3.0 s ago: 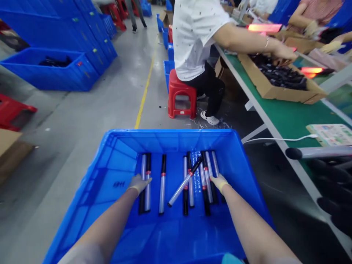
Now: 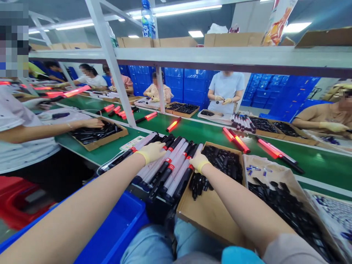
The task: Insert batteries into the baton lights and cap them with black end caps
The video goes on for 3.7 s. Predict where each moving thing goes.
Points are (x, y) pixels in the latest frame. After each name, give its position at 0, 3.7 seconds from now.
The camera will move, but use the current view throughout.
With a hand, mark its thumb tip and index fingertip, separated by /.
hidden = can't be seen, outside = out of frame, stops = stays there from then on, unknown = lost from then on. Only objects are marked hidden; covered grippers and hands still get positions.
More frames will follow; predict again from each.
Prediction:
left hand: (169, 151)/(167, 146) (221, 199)/(215, 194)

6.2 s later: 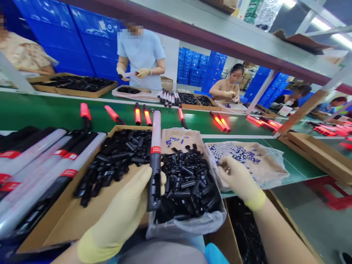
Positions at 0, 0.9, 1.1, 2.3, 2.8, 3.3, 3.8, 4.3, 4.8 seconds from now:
baton light with black handle: (156, 155) (149, 161) (155, 162) (164, 173) (144, 177) (123, 182) (46, 199) (21, 201) (47, 193)
left hand: (154, 168)/(160, 173) (162, 175)/(164, 173) (162, 175)/(167, 176) (160, 178)/(165, 168) unknown
right hand: (217, 169)/(215, 169) (162, 212)/(162, 199) (212, 166)/(207, 165) (169, 207)/(160, 200) (227, 166)/(227, 168) (120, 213)/(125, 215) (82, 219)/(60, 220) (133, 171)/(133, 169) (161, 178)/(160, 175)

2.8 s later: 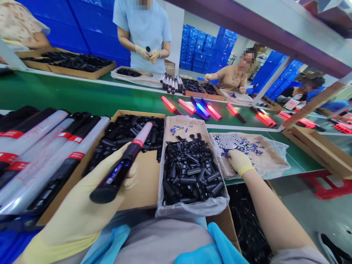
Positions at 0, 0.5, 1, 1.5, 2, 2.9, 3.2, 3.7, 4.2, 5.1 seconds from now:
baton light with black handle: (154, 163) (133, 166) (60, 178) (35, 179) (59, 172) (89, 164) (101, 171) (99, 176) (94, 176) (77, 168)
black battery cover: hidden hidden hidden hidden hidden (117, 182) (111, 185) (104, 197) (104, 186) hidden
right hand: (230, 157)/(230, 158) (136, 195)/(139, 196) (97, 198)/(75, 198) (139, 156)/(139, 154) (168, 164)/(166, 162) (120, 175)/(122, 170) (113, 178)/(114, 173) (111, 185)/(110, 184) (122, 185)/(121, 188) (149, 159)/(148, 158)

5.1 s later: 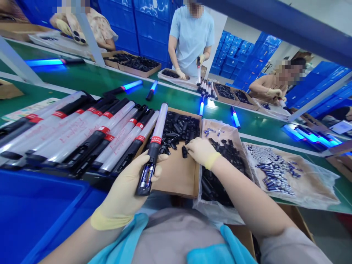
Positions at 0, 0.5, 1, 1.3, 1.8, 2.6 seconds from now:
baton light with black handle: (155, 145) (150, 145) (159, 147) (167, 150) (167, 148) (168, 145)
black battery cover: (184, 152) (174, 163) (177, 164) (177, 163) (182, 164) (175, 169)
left hand: (153, 155)/(165, 157) (151, 156)/(159, 154) (160, 158)/(165, 153) (169, 162)/(170, 152) (169, 159)/(175, 151) (172, 162)/(177, 149)
right hand: (190, 151)/(187, 150) (176, 170)/(171, 164) (174, 174)/(170, 162) (178, 168)/(170, 147) (177, 166)/(175, 154) (168, 180)/(172, 155)

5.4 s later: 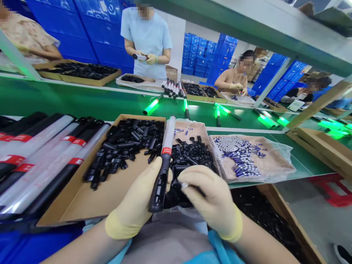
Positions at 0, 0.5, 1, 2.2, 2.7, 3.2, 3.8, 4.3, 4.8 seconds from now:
baton light with black handle: (166, 158) (157, 163) (158, 158) (144, 151) (142, 150) (140, 149) (158, 154) (167, 152) hidden
small blue battery: (183, 186) (169, 188) (157, 190) (143, 179) (145, 180) (141, 176) (159, 183) hidden hidden
left hand: (166, 158)/(171, 172) (152, 165)/(162, 170) (156, 159)/(162, 164) (141, 153)/(154, 157) (137, 153)/(153, 157) (139, 153)/(151, 158) (158, 158)/(166, 157) (171, 163)/(175, 159) unknown
right hand: (187, 186)/(180, 183) (152, 202)/(146, 196) (158, 193)/(154, 186) (149, 180)/(145, 179) (150, 185)/(143, 180) (149, 194)/(142, 180) (226, 158)/(225, 159) (168, 184)/(172, 185) (234, 162)/(233, 165)

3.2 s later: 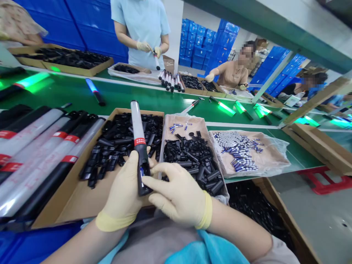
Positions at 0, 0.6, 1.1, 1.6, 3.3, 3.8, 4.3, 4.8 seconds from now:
baton light with black handle: (140, 146) (158, 151) (168, 149) hidden (82, 166) (85, 169) (66, 161) (81, 158)
small blue battery: (142, 175) (161, 180) hidden hidden hidden hidden hidden hidden
black battery cover: hidden hidden hidden hidden hidden (104, 190) (191, 154) hidden
left hand: (139, 150)/(152, 155) (160, 155)/(167, 154) (174, 160)/(177, 156) unknown
right hand: (152, 192)/(144, 178) (226, 154)/(224, 154) (171, 181)/(174, 181) (233, 157)/(232, 160) (141, 163)/(136, 166) (108, 176)/(101, 166) (191, 149)/(187, 145) (189, 144)/(187, 141)

